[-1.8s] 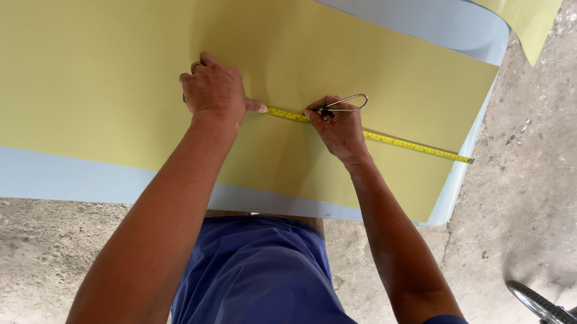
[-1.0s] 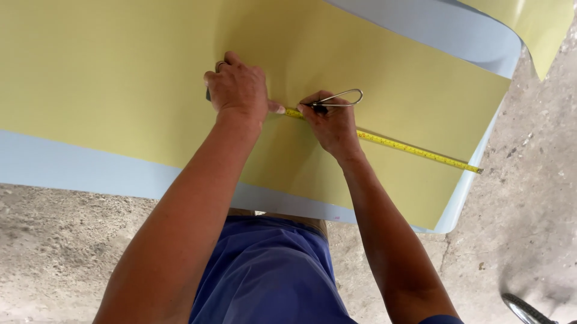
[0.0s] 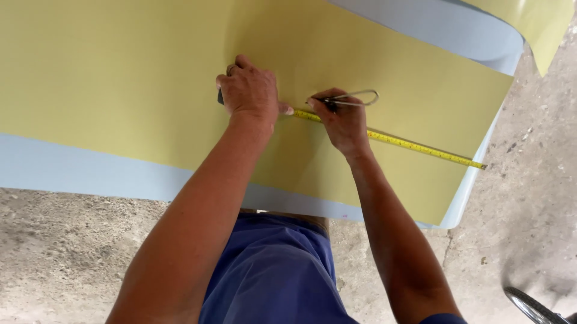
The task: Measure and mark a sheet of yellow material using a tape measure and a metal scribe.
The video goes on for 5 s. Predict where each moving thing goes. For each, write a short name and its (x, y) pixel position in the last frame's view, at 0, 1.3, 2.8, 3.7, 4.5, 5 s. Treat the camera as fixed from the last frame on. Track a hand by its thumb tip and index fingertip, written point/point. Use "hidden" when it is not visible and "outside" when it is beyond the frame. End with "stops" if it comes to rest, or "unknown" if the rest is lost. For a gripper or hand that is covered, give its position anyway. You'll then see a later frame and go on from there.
yellow tape measure: (306, 115) (344, 127) (339, 123) (341, 124) (327, 119) (327, 121)
metal scribe with loop handle: (343, 100) (370, 180) (393, 126) (392, 126) (373, 121) (371, 120)
left hand: (289, 118)/(250, 90) (233, 98)/(180, 70) (234, 98)/(181, 73) (233, 100)/(181, 72) (235, 97)/(181, 68) (236, 99)/(184, 72)
right hand: (310, 104)/(312, 106) (371, 159)/(376, 154) (366, 126)/(368, 126) (367, 126)/(368, 126) (348, 121)/(349, 121) (346, 121)/(347, 124)

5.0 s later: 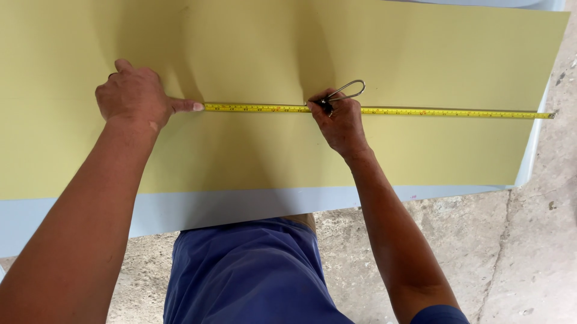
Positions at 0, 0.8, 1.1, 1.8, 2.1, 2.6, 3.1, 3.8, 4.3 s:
yellow tape measure: (296, 109) (275, 107) (272, 107) (275, 108) (272, 106) (272, 105) (254, 103) stops
metal scribe with loop handle: (335, 95) (316, 89) (310, 91) (311, 89) (313, 88) (315, 88) (293, 87) stops
left hand: (199, 116)/(144, 107) (203, 116)/(149, 104) (204, 115)/(151, 106) (207, 115)/(154, 99) (209, 113)/(158, 100) (208, 112)/(158, 97) (211, 111)/(162, 96) (212, 112)/(165, 97) (214, 111)/(167, 97)
right hand: (310, 103)/(313, 105) (290, 98)/(294, 99) (286, 100)/(288, 102) (286, 98)/(288, 101) (285, 94)/(287, 97) (286, 95)/(289, 97) (268, 97)/(271, 98) stops

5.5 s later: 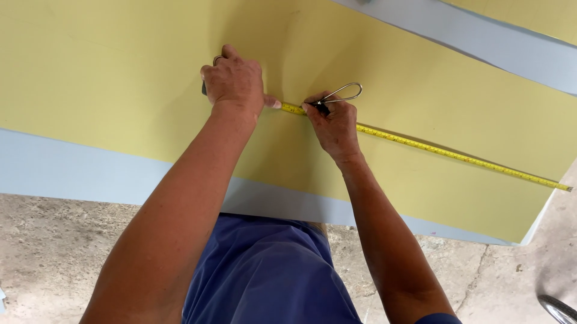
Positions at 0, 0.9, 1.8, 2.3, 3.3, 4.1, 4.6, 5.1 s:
yellow tape measure: (295, 109) (323, 120) (353, 133) (358, 132) (347, 134) (348, 134) (350, 135) (340, 130)
metal scribe with loop handle: (332, 98) (372, 119) (444, 150) (442, 149) (411, 140) (413, 137) (416, 134) (397, 131)
left hand: (277, 112)/(240, 83) (282, 113)/(243, 89) (239, 105)/(190, 79) (234, 98)/(186, 76) (232, 100)/(183, 76) (233, 102)/(187, 80) (238, 101)/(192, 79) (246, 100)/(201, 77)
right hand: (306, 106)/(307, 108) (345, 114)/(347, 112) (416, 142)/(419, 142) (414, 140)/(417, 139) (385, 139)/(387, 141) (387, 139)/(388, 140) (389, 136)/(389, 138) (370, 132)/(372, 134)

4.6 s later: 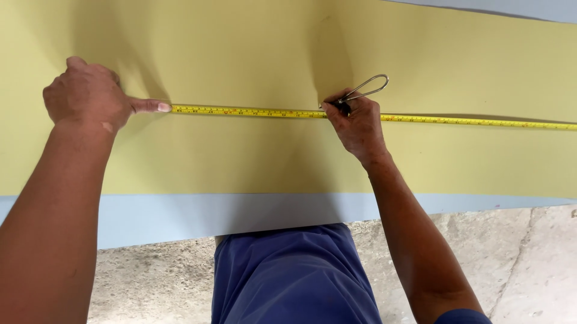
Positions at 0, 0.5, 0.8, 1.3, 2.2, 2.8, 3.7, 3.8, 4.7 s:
yellow tape measure: (298, 114) (281, 113) (281, 111) (283, 111) (263, 107) (238, 104) (235, 103) (229, 103) (210, 100)
metal scribe with loop handle: (354, 95) (329, 97) (330, 95) (329, 88) (305, 89) (274, 76) (273, 73) (263, 72) (242, 70)
left hand: (158, 116)/(106, 108) (165, 112)/(113, 102) (167, 113)/(111, 102) (168, 112)/(115, 100) (171, 107)/(116, 95) (178, 107)/(122, 92) (178, 107)/(123, 85) stops
right hand: (325, 105)/(328, 108) (301, 107)/(304, 109) (301, 106)/(304, 109) (301, 100)/(304, 103) (276, 101)/(280, 104) (252, 92)/(255, 94) (248, 91)/(251, 94) (239, 91)/(242, 93) (220, 91)/(224, 93)

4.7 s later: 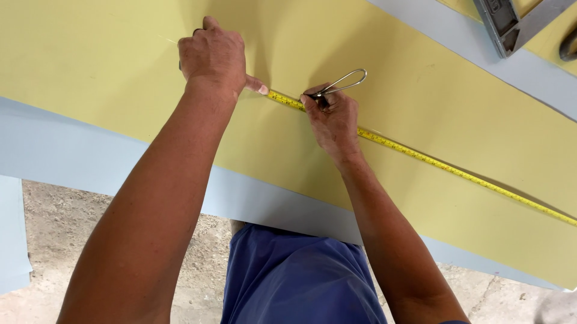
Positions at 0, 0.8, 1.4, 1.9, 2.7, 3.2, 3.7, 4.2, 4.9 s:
yellow tape measure: (290, 102) (304, 113) (318, 121) (317, 117) (337, 131) (350, 137) (346, 138) (337, 140) (337, 141)
metal scribe with loop handle: (334, 87) (341, 101) (352, 109) (350, 97) (396, 136) (432, 156) (433, 158) (399, 150) (399, 150)
left hand: (262, 100)/(217, 62) (295, 116)/(259, 81) (311, 125)/(275, 96) (308, 121)/(272, 93) (261, 117)/(220, 85) (230, 109)/(186, 77) (222, 107)/(174, 88) (221, 108)/(178, 88) (223, 109)/(180, 87)
right hand: (306, 98)/(308, 101) (313, 106)/(314, 106) (323, 116)/(325, 118) (321, 105)/(324, 107) (367, 133)/(368, 134) (401, 149)/(405, 150) (400, 151)/(403, 151) (371, 149)/(371, 152) (371, 149)/(371, 152)

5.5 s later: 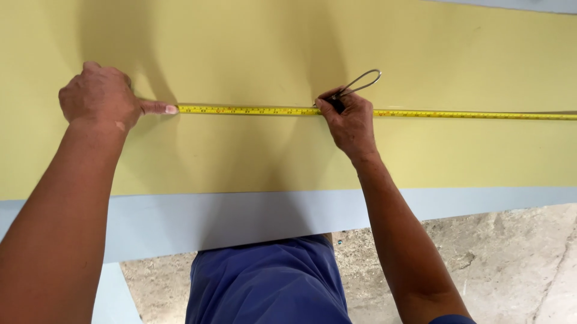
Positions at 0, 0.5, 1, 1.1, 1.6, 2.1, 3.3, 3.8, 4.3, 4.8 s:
yellow tape measure: (296, 112) (278, 107) (279, 108) (279, 108) (283, 108) (260, 101) (248, 99) (234, 98) stops
metal scribe with loop handle: (347, 91) (324, 89) (326, 91) (326, 90) (326, 86) (301, 82) (286, 72) (268, 74) (273, 72) (270, 69)
left hand: (168, 118)/(119, 108) (173, 112)/(122, 102) (172, 112)/(124, 100) (173, 111)/(125, 99) (178, 111)/(126, 96) (177, 106)/(123, 86) (180, 107)/(127, 85) (186, 108)/(130, 86) (187, 108)/(133, 83) (187, 106)/(135, 78)
right hand: (321, 100)/(323, 103) (294, 99)/(297, 102) (297, 101)/(299, 102) (297, 101)/(299, 103) (298, 97)/(300, 97) (273, 95)/(276, 97) (257, 88)/(262, 90) (242, 90)/(244, 92) (246, 89)/(248, 91) (242, 84)/(246, 87)

